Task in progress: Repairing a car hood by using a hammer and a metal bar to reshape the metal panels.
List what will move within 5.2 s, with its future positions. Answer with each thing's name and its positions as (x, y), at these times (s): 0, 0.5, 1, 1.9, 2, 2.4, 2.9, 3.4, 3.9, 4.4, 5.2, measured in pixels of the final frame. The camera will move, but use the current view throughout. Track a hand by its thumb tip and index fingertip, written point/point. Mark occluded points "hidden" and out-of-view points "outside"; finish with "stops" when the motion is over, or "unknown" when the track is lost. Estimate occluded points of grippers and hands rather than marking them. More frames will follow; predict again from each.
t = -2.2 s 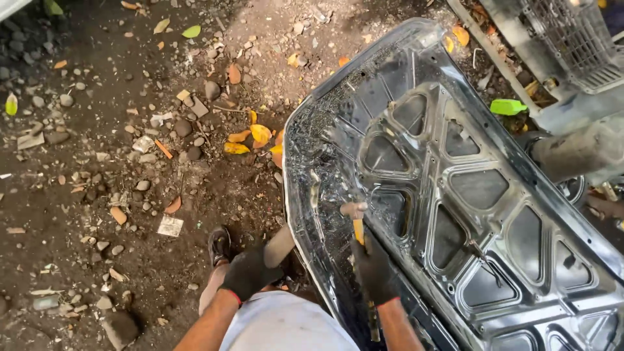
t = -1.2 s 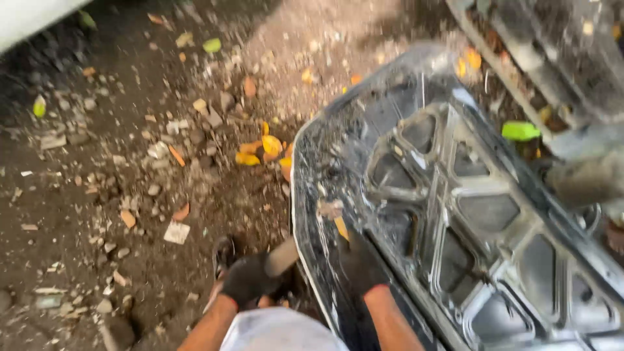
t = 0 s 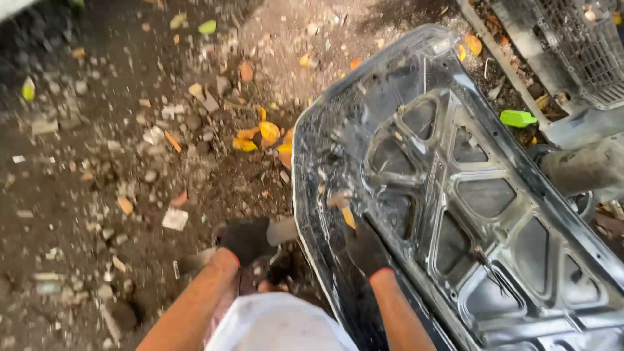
small ball-peen hammer with yellow handle: (354, 232) (358, 239) (357, 240) (349, 232) (353, 229) (357, 223) (354, 229) (369, 217) (365, 226) (368, 229) (396, 293)
long flat metal bar: (240, 246) (238, 226) (234, 229) (239, 237) (238, 247) (246, 258) (247, 269) (244, 259) (232, 238) (232, 239) (249, 214)
left hand: (274, 246)/(262, 230) (278, 232)/(276, 215) (278, 237)/(278, 224) (282, 238)/(279, 222) (282, 238)/(279, 216) (285, 241)/(273, 226) (282, 246)/(274, 232) (287, 252)/(277, 232) (273, 246)/(269, 224) (275, 242)/(270, 221) (258, 229)/(262, 204)
right hand: (347, 225)/(351, 224) (352, 235)/(355, 240) (348, 235)/(351, 236) (341, 227)/(347, 223) (345, 222)/(353, 226) (350, 221)/(356, 221) (348, 225)/(352, 211) (358, 212)/(363, 212) (361, 222)/(364, 224) (357, 220)/(361, 225) (386, 283)/(393, 285)

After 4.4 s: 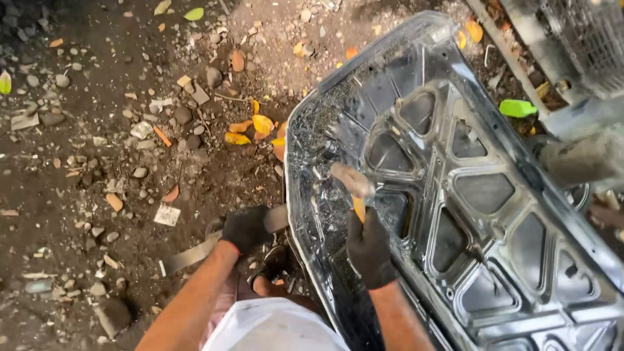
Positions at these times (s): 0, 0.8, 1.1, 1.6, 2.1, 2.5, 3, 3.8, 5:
small ball-peen hammer with yellow handle: (363, 222) (396, 280) (408, 285) (408, 285) (408, 285) (408, 285) (408, 285) (395, 272) (384, 193)
long flat metal bar: (230, 240) (245, 214) (255, 218) (234, 236) (242, 227) (243, 225) (255, 217) (265, 213) (279, 202)
left hand: (273, 239)/(266, 219) (254, 228)/(256, 203) (252, 236)/(255, 209) (187, 267)/(195, 257) (237, 221)/(232, 229) (242, 221)/(231, 229) (284, 202)/(277, 205) (303, 208)/(296, 192) (297, 216)/(290, 198)
right hand: (351, 214)/(356, 218) (386, 271)/(393, 272) (317, 243)/(312, 250) (284, 225)/(275, 211) (309, 213)/(297, 217) (306, 202)/(294, 211) (303, 199)/(295, 201) (383, 261)/(400, 257) (376, 184)/(380, 179)

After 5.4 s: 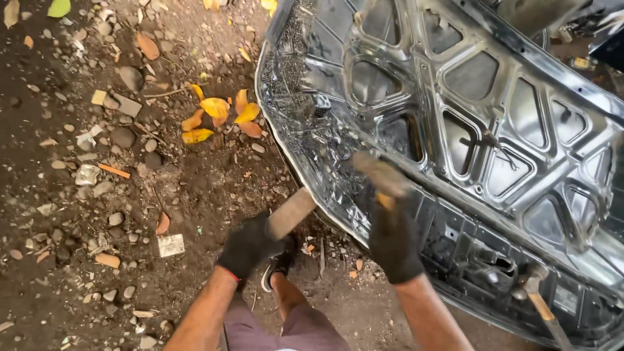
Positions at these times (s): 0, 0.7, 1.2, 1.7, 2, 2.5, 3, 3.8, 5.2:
small ball-peen hammer with yellow handle: (390, 214) (389, 218) (348, 237) (387, 237) (378, 297) (366, 290) (353, 266) (371, 245) (365, 237)
long flat metal bar: (262, 236) (260, 238) (234, 224) (258, 228) (266, 241) (262, 251) (252, 270) (250, 272) (240, 233)
left hand: (287, 245)/(270, 225) (286, 247)/(268, 231) (260, 241)/(246, 210) (272, 238)/(262, 208) (284, 248)/(275, 221) (278, 258)/(270, 238) (295, 255)/(284, 233) (300, 254)/(288, 236) (277, 239)/(265, 212)
right hand: (374, 205)/(372, 205) (373, 211)/(378, 193) (323, 226)/(329, 225) (365, 226)/(362, 218) (359, 278)/(360, 288) (351, 280)/(348, 287) (338, 259)/(342, 247) (363, 237)/(362, 223) (351, 240)/(353, 244)

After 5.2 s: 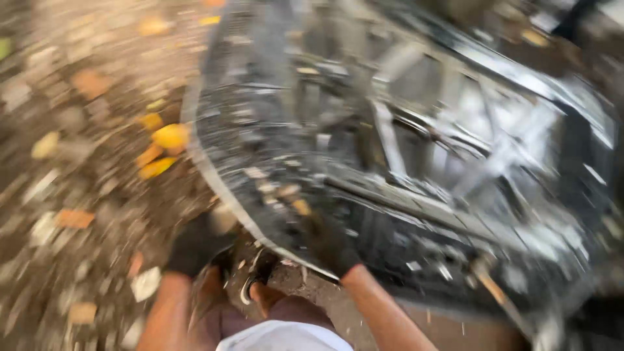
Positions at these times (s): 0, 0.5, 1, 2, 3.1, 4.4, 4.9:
small ball-peen hammer with yellow handle: (310, 216) (329, 232) (326, 236) (302, 200) (315, 178) (306, 171) (315, 171)
long flat metal bar: (197, 244) hidden hidden (200, 254) (212, 261) stops
right hand: (304, 222)/(309, 226) (319, 231)/(324, 231) (315, 234)/(322, 237) (303, 202)/(306, 210) (319, 188)/(314, 202) (303, 179)/(305, 189) (309, 171)/(307, 177)

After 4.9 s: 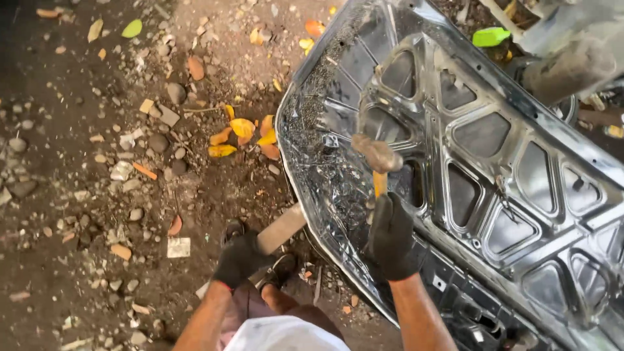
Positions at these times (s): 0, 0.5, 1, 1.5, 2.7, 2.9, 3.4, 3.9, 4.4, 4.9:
small ball-peen hammer with yellow handle: (381, 200) (363, 197) (348, 198) (352, 197) (349, 218) (374, 222) (356, 234) (358, 257) (345, 267) (345, 274)
long flat metal bar: (253, 248) (257, 246) (254, 245) (255, 249) (249, 246) (250, 236) (252, 227) (253, 221) (247, 233) (243, 245)
left hand: (275, 257)/(259, 241) (275, 258)/(258, 242) (276, 258)/(259, 239) (276, 258)/(259, 240) (270, 255)/(257, 233) (269, 248)/(256, 228) unknown
right hand: (377, 198)/(371, 202) (364, 196)/(359, 205) (351, 194)/(350, 200) (348, 193)/(350, 203) (347, 213)/(347, 220) (373, 224)/(366, 225) (352, 232)/(351, 240) (356, 253)/(351, 253) (341, 258)/(346, 258) (338, 260)/(341, 261)

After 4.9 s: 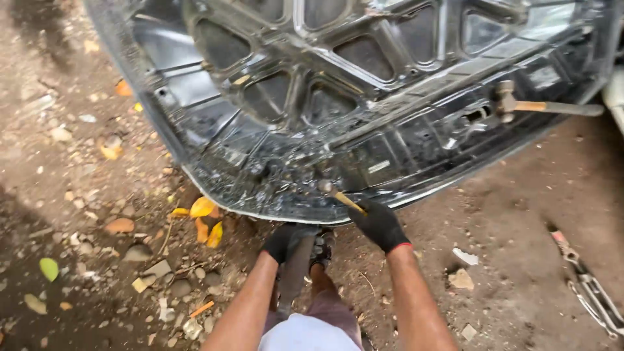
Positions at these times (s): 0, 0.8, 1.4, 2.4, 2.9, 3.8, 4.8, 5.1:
small ball-peen hammer with yellow handle: (361, 211) (337, 209) (334, 207) (341, 198) (327, 194) (333, 178) (326, 178) (335, 195)
right hand: (346, 211)/(350, 206) (334, 210)/(335, 220) (336, 205)/(333, 216) (336, 200)/(338, 205) (324, 197)/(329, 200) (328, 178)/(331, 190) (325, 178)/(325, 186) (333, 196)/(334, 207)

